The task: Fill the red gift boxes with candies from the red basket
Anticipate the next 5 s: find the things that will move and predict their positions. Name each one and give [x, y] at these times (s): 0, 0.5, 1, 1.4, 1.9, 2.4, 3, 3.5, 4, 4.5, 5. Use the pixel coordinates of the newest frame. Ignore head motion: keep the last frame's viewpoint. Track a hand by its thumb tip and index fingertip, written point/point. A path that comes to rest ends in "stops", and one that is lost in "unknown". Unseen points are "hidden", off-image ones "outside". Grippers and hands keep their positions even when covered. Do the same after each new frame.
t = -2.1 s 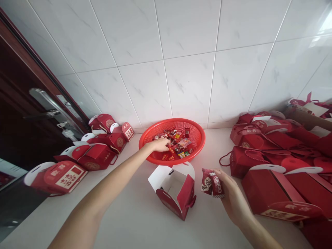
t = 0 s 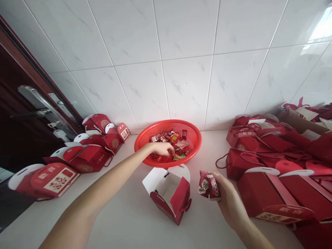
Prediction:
red and white 520 candy packet: hidden hidden hidden hidden hidden hidden hidden hidden hidden [164, 135] [185, 158]
left hand: [166, 157]/[173, 158] [168, 141]/[175, 139] [173, 146]/[172, 144] [171, 148]/[169, 147] [164, 141]/[161, 140] [165, 142]/[161, 142] [169, 137]/[167, 136] [168, 141]/[166, 140] [170, 144]/[167, 143] [168, 132]/[166, 134] [182, 157]/[184, 154]

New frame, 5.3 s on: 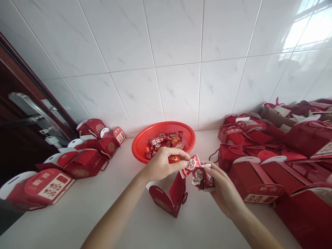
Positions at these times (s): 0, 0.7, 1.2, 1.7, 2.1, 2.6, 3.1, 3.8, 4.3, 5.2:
red and white 520 candy packet: [190, 165] [191, 172] [193, 172] [193, 169] [195, 169] [195, 170] [188, 170] [169, 178] hidden hidden
small orange-red candy: [175, 158] [171, 164] [172, 166] [170, 160] [162, 170] [161, 187] [161, 187] [161, 187] hidden hidden
dark red candy packet with white heart label: [199, 177] [194, 184] [195, 185] [196, 184] [196, 182] [196, 183] [193, 187] [195, 183] [191, 181] [192, 174]
dark red candy bar with white circles: [209, 178] [204, 176] [206, 178] [207, 176] [208, 176] [208, 176] [205, 179] [205, 179] [202, 182] [208, 178]
left hand: [187, 162]/[190, 160] [188, 171]/[191, 164] [187, 174]/[191, 166] [179, 164]/[187, 157] [167, 175]/[174, 164] [171, 177]/[178, 167] [181, 166]/[185, 163] [166, 173]/[172, 170] [186, 171]/[189, 164] [185, 169]/[188, 161]
right hand: [204, 165]/[198, 167] [195, 174]/[197, 172] [195, 177]/[198, 173] [196, 174]/[199, 171] [198, 174]/[201, 171] [197, 174]/[201, 170] [194, 179]/[198, 173] [194, 178]/[197, 172] [191, 185]/[193, 175] [197, 180]/[200, 171]

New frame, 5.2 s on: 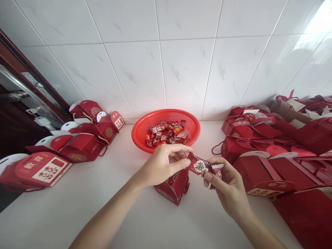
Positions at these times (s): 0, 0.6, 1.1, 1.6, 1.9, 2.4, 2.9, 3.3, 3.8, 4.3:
dark red candy packet with white heart label: [199, 166] [199, 167] [199, 168] [198, 168] [198, 169] [190, 160] [173, 152] hidden hidden hidden
dark red candy bar with white circles: [217, 172] [216, 172] [216, 172] [215, 172] [215, 173] [217, 170] [216, 170] [213, 171] [202, 176] [199, 169]
left hand: [191, 161]/[195, 152] [191, 163]/[194, 156] [191, 163]/[194, 156] [190, 163]/[194, 156] [189, 163]/[194, 156] [182, 156]/[187, 158] [164, 146]/[172, 147] [168, 165]/[176, 170] [200, 168]/[203, 172] [195, 160]/[197, 167]
right hand: [205, 173]/[207, 164] [205, 173]/[207, 165] [205, 173]/[207, 166] [203, 173]/[206, 166] [203, 174]/[205, 166] [209, 163]/[210, 160] [215, 165]/[209, 159] [211, 163]/[206, 159] [201, 174]/[199, 159] [201, 177]/[200, 174]

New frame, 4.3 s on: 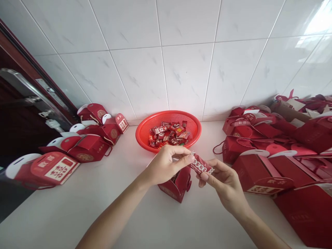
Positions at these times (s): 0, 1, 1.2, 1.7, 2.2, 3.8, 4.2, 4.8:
red gift box with cord handles: [175, 185] [175, 185] [175, 185] [175, 185] [175, 185] [167, 196] stops
dark red candy bar with white circles: [200, 165] [204, 166] [202, 163] [203, 165] [200, 163] [174, 193] [176, 197] [177, 199]
left hand: [196, 157]/[198, 164] [199, 156]/[199, 166] [197, 154]/[197, 163] [199, 155]/[199, 166] [195, 154]/[193, 164] [165, 196]/[173, 196] [167, 198]/[172, 199] [167, 204]/[164, 207]
right hand: [202, 173]/[201, 170] [207, 173]/[208, 178] [207, 171]/[207, 177] [208, 170]/[208, 179] [207, 167]/[207, 175] [197, 192]/[187, 193] stops

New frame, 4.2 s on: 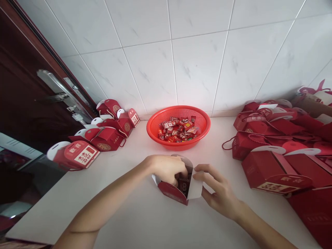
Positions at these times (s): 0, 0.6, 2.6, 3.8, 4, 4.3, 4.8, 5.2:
red gift box with cord handles: [176, 185] [177, 184] [193, 180] [190, 175] [191, 177] [190, 175] [191, 174] [189, 170]
dark red candy bar with white circles: [183, 185] [184, 188] [197, 183] hidden hidden hidden hidden hidden
left hand: [175, 186]/[180, 187] [175, 191]/[173, 193] [182, 195]/[185, 201] [187, 166]/[191, 152] [194, 163]/[197, 150] [192, 162]/[197, 153] [191, 167]/[198, 152] [189, 162]/[192, 149]
right hand: [207, 183]/[194, 181] [206, 181]/[194, 180] [215, 162]/[206, 167] [201, 172]/[197, 162] [200, 176]/[195, 167] [199, 176]/[192, 169] [200, 173]/[195, 167] [198, 175]/[194, 165]

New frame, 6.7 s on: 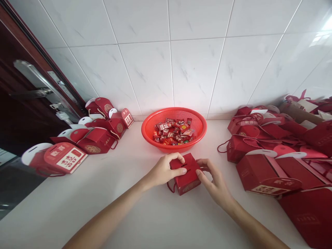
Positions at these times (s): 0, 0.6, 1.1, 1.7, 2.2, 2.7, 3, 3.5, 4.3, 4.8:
red gift box with cord handles: [186, 174] [186, 174] [187, 174] [187, 175] [187, 175] [189, 177] [188, 179] [187, 178] [191, 170] [197, 169]
left hand: [187, 170]/[183, 165] [187, 169]/[183, 165] [184, 166]/[185, 163] [180, 166]/[179, 157] [181, 167]/[180, 158] [177, 164]/[175, 160] [172, 161]/[174, 156] [178, 154]/[184, 142] [193, 154]/[194, 135] [189, 160]/[189, 154]
right hand: [197, 169]/[195, 166] [197, 168]/[195, 167] [202, 159]/[196, 159] [197, 168]/[193, 171] [197, 170]/[198, 172] [214, 157]/[212, 153] [216, 156]/[214, 152] [194, 149]/[193, 145] [190, 143]/[185, 139] [189, 149]/[187, 141]

